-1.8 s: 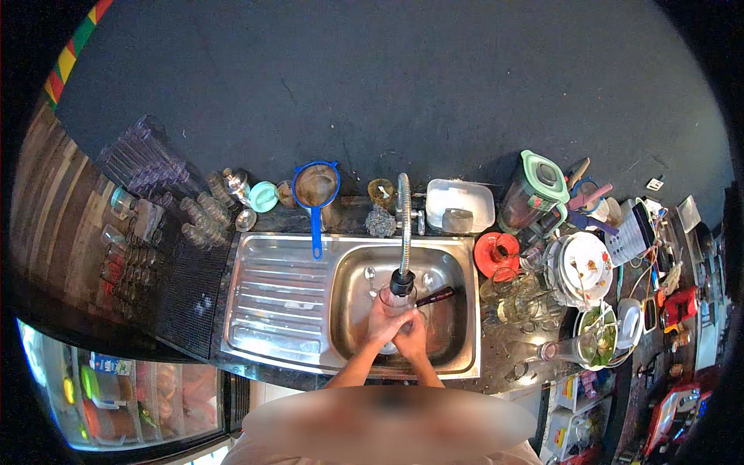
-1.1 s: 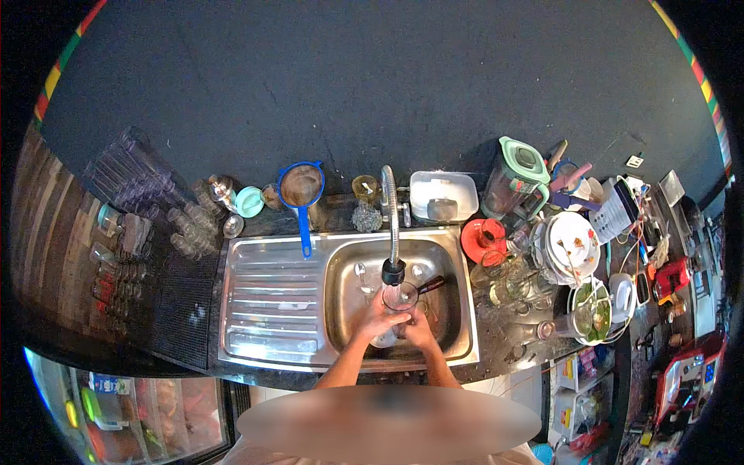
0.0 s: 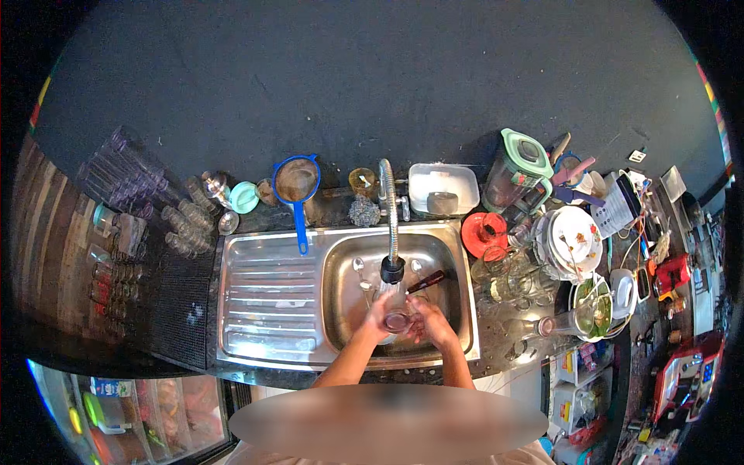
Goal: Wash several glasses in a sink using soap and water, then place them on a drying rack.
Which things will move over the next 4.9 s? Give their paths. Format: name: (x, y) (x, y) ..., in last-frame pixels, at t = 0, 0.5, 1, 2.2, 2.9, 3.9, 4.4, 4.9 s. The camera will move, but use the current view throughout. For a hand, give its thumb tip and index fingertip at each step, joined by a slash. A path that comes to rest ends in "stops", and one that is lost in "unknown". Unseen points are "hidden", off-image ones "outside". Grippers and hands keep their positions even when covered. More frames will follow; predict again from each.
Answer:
tall clear purple-tinted glass: (394, 309) (342, 322) (343, 326) (395, 298) (404, 302) (374, 334) (370, 345) (369, 343)
grey dish sponge: (442, 202) (442, 202) (442, 202) (442, 202) (442, 202) (442, 202) (449, 205) (458, 191)
white cup: (384, 334) (384, 334) (382, 328) (360, 272) stops
small clear glass: hidden (418, 292) (423, 271) stops
utensil with dark red handle: (427, 281) (421, 271) (412, 262) stops
left hand: (391, 291)/(404, 300) (340, 295)/(350, 298) (341, 299)/(350, 302) (367, 280)/(374, 277) (422, 302)/(406, 289) (380, 318)/(370, 312) (369, 320)/(377, 324) (372, 323)/(371, 316)
right hand: (415, 306)/(408, 302) (420, 299)/(428, 279) (400, 336)/(400, 324) (405, 307)/(405, 300) (429, 297)/(422, 298) (389, 198)/(387, 196) (436, 203)/(441, 199) (452, 184)/(451, 188)

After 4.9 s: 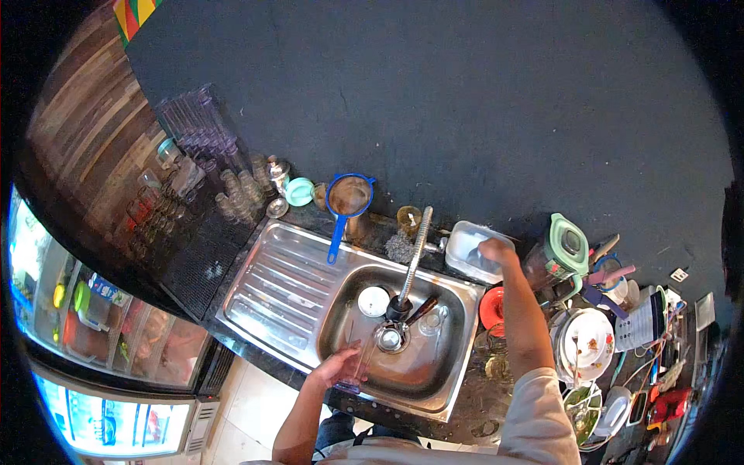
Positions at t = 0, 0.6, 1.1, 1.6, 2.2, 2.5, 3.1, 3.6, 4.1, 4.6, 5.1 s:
tall clear purple-tinted glass: (351, 365) (348, 348) (360, 349) (376, 329) (373, 332) (386, 334) (382, 339) (382, 339) (374, 340) stops
grey dish sponge: (488, 258) (461, 302) (392, 368) (390, 371) (404, 356) (410, 359) (402, 368) (404, 364) (385, 363) (394, 363) (387, 364)
left hand: (360, 349)/(365, 343) (352, 368)/(357, 343) (342, 363)/(367, 337) (351, 303)/(371, 311) (370, 321)/(381, 318) (389, 325)/(393, 325) (379, 326)/(388, 324) (375, 322)/(382, 322) (379, 326)/(387, 330) (364, 318)/(375, 320) (365, 320)/(379, 325)
right hand: (486, 250)/(484, 253) (475, 291)/(472, 293) (391, 359)/(386, 349) (394, 368)/(392, 346) (405, 365)/(399, 345) (402, 362)/(397, 348) (396, 362)/(394, 354) (393, 361)/(392, 354) (383, 368)/(381, 356) (382, 363)/(386, 349) (383, 369)/(384, 355)

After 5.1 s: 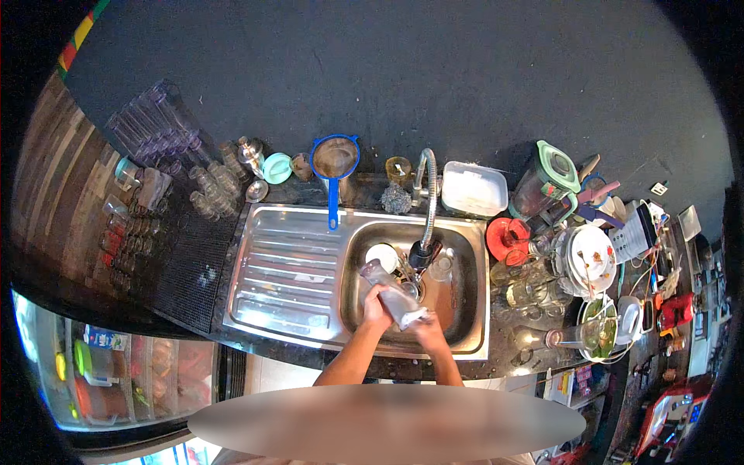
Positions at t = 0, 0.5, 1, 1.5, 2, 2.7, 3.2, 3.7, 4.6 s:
tall clear purple-tinted glass: (392, 293) (390, 289) (391, 288) (394, 288) (390, 290) (384, 290) (387, 287) (376, 284) (401, 298)
grey dish sponge: (415, 317) (424, 306) (414, 309) (419, 312) (414, 311) (408, 310) (408, 314) (396, 308) (420, 316)
left hand: (384, 278)/(397, 279) (384, 275)/(396, 276) (385, 273)/(397, 274) (383, 267)/(394, 264) (380, 269)/(389, 270) (368, 270)/(386, 270) (385, 282)/(395, 275) (373, 277)/(387, 272) (404, 287)/(413, 288)
right hand: (412, 323)/(408, 309) (416, 311)/(412, 302) (410, 315)/(404, 307) (409, 308)/(408, 298) (405, 307)/(401, 297) (402, 317)/(398, 298) (398, 315)/(394, 296) (392, 310)/(389, 295) (415, 310)/(417, 298)

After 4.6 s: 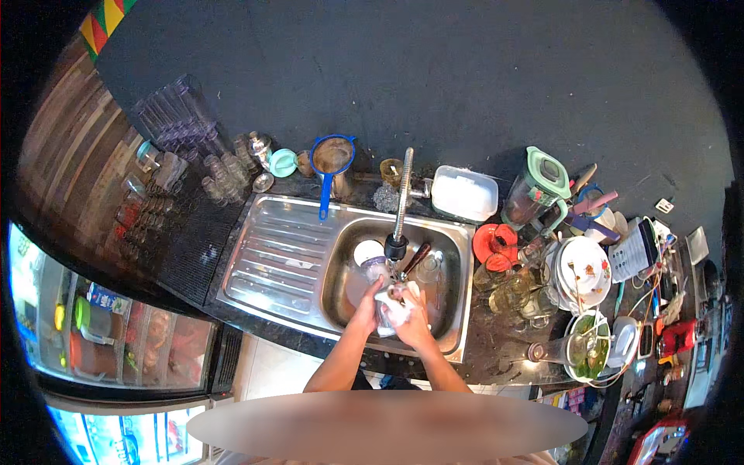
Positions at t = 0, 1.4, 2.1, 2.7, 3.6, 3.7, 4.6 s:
tall clear purple-tinted glass: (384, 291) (389, 293) (396, 300) (389, 295) (394, 307) (392, 309) (398, 299)
grey dish sponge: (398, 309) (404, 278) (430, 287) (401, 279) (426, 300) (413, 298) (390, 307)
left hand: (388, 281)/(398, 284) (379, 327)/(385, 298) (366, 330)/(369, 296) (381, 317)/(377, 287) (364, 305)/(376, 289) (361, 312)/(371, 296) (376, 324)/(377, 308)
right hand: (393, 302)/(398, 292) (385, 286)/(391, 273) (423, 284)/(430, 279) (396, 286)/(401, 282) (420, 289)/(415, 288) (405, 303)/(406, 295) (385, 307)/(396, 293)

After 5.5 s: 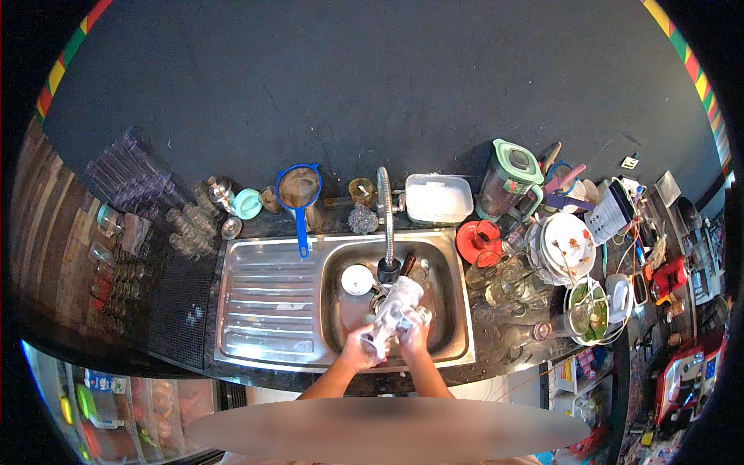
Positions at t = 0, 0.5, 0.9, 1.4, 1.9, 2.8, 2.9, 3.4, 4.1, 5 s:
tall clear purple-tinted glass: (393, 314) (405, 312) (408, 314) (406, 309) (408, 316) (401, 315) (401, 318) (402, 315) (398, 311) (382, 306)
grey dish sponge: (410, 320) (428, 294) (438, 309) (425, 303) (431, 303) (422, 315) (425, 309) (413, 303) (416, 311) (411, 323)
left hand: (371, 324)/(391, 331) (399, 332)/(406, 330) (380, 322)/(404, 328) (397, 340)/(397, 327) (397, 337)/(400, 330) (377, 332)/(394, 330) (381, 335)/(392, 332) (394, 344)/(386, 331) (397, 345)/(397, 341) (368, 297)/(380, 293)
right hand: (407, 312)/(416, 306) (416, 298)/(426, 289) (446, 295)/(421, 282) (406, 316)/(417, 300) (420, 310)/(422, 299) (418, 307)/(414, 297) (416, 306)/(416, 294) (395, 321)/(398, 307) (405, 311)/(410, 302) (393, 327)/(396, 317)

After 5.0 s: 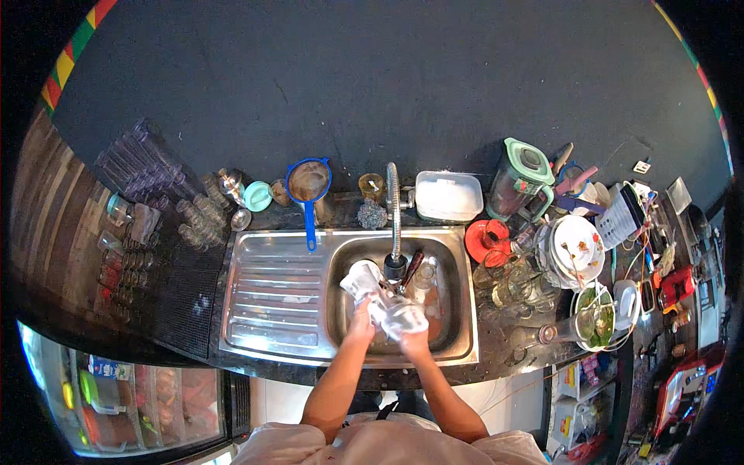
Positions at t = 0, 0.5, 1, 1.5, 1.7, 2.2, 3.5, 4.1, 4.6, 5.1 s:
tall clear purple-tinted glass: (379, 302) (381, 301) (369, 301) (388, 296) (384, 294) (375, 303) (369, 288) (372, 279) (376, 284) (402, 307)
grey dish sponge: (407, 320) (424, 301) (441, 201) (433, 200) stops
left hand: (365, 293)/(377, 289) (358, 293)/(374, 289) (373, 297)/(374, 292) (408, 304)/(390, 284) (403, 304)/(389, 287) (393, 313)/(379, 295) (355, 278)/(371, 275) (372, 269)/(384, 268) (364, 273)/(383, 267) (391, 285)/(404, 286)
right hand: (389, 324)/(392, 313) (408, 303)/(416, 294) (435, 222)/(440, 197) (405, 210)/(404, 203) (404, 231)/(405, 229) (402, 247)/(396, 225) (382, 288)/(383, 284) (391, 297)/(395, 290) (409, 290)/(394, 301) (410, 328)/(413, 319)

